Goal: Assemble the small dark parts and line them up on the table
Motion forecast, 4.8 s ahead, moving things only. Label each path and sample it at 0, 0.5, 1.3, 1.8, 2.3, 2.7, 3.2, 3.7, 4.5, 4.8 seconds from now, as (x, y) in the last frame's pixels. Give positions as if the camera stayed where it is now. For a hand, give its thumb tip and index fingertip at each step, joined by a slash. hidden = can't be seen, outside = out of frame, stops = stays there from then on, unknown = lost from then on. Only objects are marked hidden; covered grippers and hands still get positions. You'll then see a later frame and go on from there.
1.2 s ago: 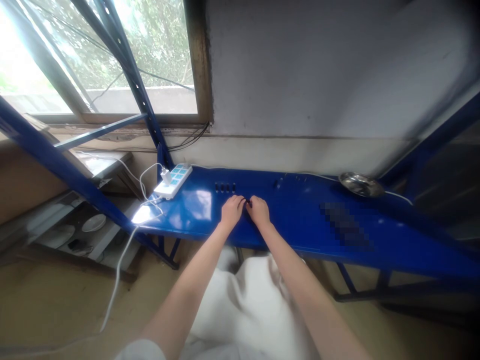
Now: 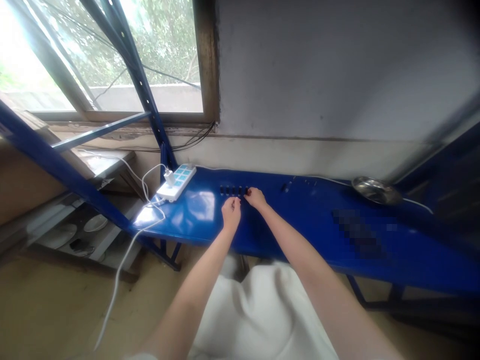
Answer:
small dark cylindrical part: (285, 188) (285, 191) (269, 192) (255, 207) (255, 203) (256, 204) (257, 204) (255, 192) (258, 195) (258, 195)
left hand: (236, 200)/(240, 202) (238, 200)/(241, 202) (244, 202)/(246, 199) (252, 208)/(256, 205) (249, 205)/(250, 200) (252, 207)/(253, 203) (254, 208)/(253, 201) (243, 202)/(245, 203) (237, 200)/(240, 204) (237, 200)/(239, 205)
right hand: (246, 196)/(246, 195) (281, 195)/(284, 196) (267, 194)/(268, 195) (259, 207)/(256, 207) (261, 203)/(259, 203) (262, 204)/(258, 201) (260, 202)/(259, 201) (254, 196)/(254, 196) (277, 206)/(274, 204) (276, 207)/(273, 206)

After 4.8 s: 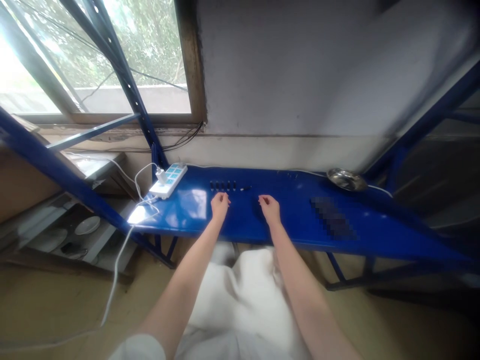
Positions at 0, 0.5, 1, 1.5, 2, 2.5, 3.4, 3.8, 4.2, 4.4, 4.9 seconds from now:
small dark cylindrical part: (245, 189) (245, 189) (245, 189) (246, 188) (248, 187) (250, 185) (251, 188) (252, 190) (249, 191) (249, 191) (265, 184)
left hand: (225, 194)/(228, 198) (225, 195)/(228, 199) (235, 197)/(237, 198) (245, 195)/(251, 183) (246, 193)/(254, 186) (256, 192)/(253, 183) (246, 185)/(246, 191) (243, 186)/(242, 188) (251, 192)/(247, 193) (252, 194)/(247, 195) (241, 193)/(241, 198)
right hand: (260, 198)/(259, 198) (260, 198)/(259, 198) (260, 198)/(259, 198) (261, 198)/(259, 198) (261, 198)/(259, 198) (263, 190)/(256, 197) (259, 189)/(257, 192) (259, 193)/(257, 194) (251, 196)/(248, 199) (249, 197)/(248, 200) (262, 186)/(263, 187)

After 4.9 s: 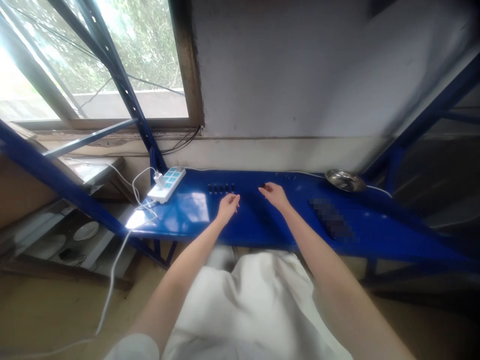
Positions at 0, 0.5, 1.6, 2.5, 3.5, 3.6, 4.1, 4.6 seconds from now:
small dark cylindrical part: (233, 187) (233, 187) (233, 187) (233, 189) (236, 199) (236, 199) (240, 199) (241, 201)
right hand: (260, 189)/(262, 190) (266, 184)/(268, 186) (266, 189)/(266, 186) (232, 194)/(234, 190) (241, 200)/(239, 201) (243, 201)/(240, 202) (249, 197)/(246, 201) (247, 198)/(247, 206)

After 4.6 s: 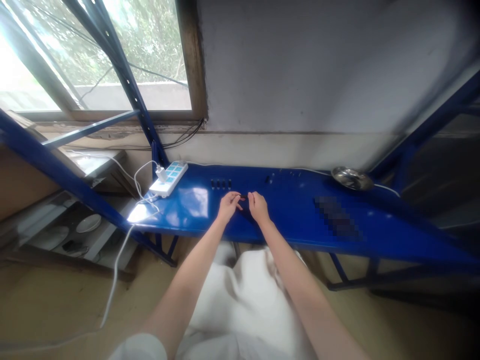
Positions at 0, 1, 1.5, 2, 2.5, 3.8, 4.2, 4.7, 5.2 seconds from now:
small dark cylindrical part: (245, 197) (243, 197) (243, 197) (243, 197) (243, 197) (240, 197) (240, 198) (265, 183) (267, 179)
right hand: (250, 194)/(250, 202) (248, 195)/(249, 204) (249, 195)/(248, 202) (247, 195)/(247, 201) (247, 195)/(248, 203) (242, 201)/(239, 202) (241, 202)/(240, 203) (261, 186)/(262, 190) (267, 184)/(267, 185)

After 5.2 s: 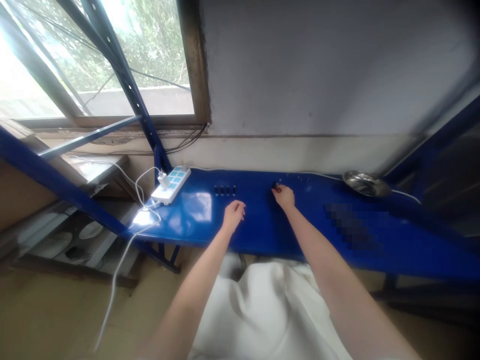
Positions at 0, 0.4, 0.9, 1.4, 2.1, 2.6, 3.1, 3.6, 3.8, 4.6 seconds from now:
small dark cylindrical part: (234, 190) (234, 190) (234, 190) (234, 190) (234, 190) (235, 191) (235, 194) (244, 201) (250, 200) (262, 173)
left hand: (242, 206)/(245, 208) (243, 205)/(246, 208) (242, 206)/(245, 209) (242, 205)/(245, 208) (234, 202)/(236, 204) (233, 201)/(234, 203) (233, 199)/(231, 197) (240, 201)/(241, 200) (246, 201)/(247, 199) (257, 173)/(254, 173)
right hand: (274, 190)/(274, 191) (274, 190)/(274, 191) (278, 193)/(278, 191) (276, 194)/(278, 192) (244, 199)/(244, 194) (233, 196)/(236, 194) (236, 195)/(234, 195) (251, 203)/(245, 201) (257, 201)/(251, 197) (270, 166)/(270, 185)

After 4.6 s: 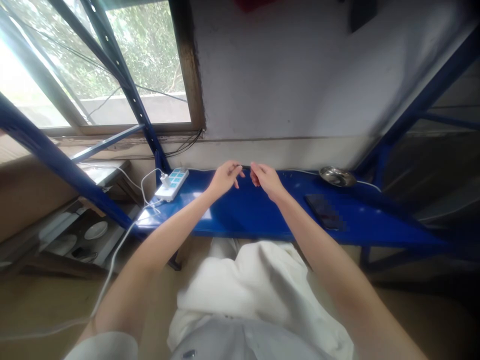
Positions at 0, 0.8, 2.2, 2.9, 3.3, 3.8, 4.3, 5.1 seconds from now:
small dark cylindrical part: (247, 167) (254, 172) (265, 179) (265, 187) (263, 186) (264, 185) (267, 189) (267, 190)
left hand: (243, 168)/(241, 168) (233, 169)/(229, 172) (231, 189)/(232, 192) (225, 199)/(225, 206) (225, 200)/(226, 207) (224, 200)/(226, 206) (224, 201)/(226, 207) (229, 193)/(222, 182)
right hand: (251, 162)/(254, 177) (254, 174)/(254, 176) (263, 178)/(266, 179) (264, 190)/(265, 191) (261, 188)/(263, 189) (260, 188)/(262, 189) (266, 191)/(269, 191) unknown

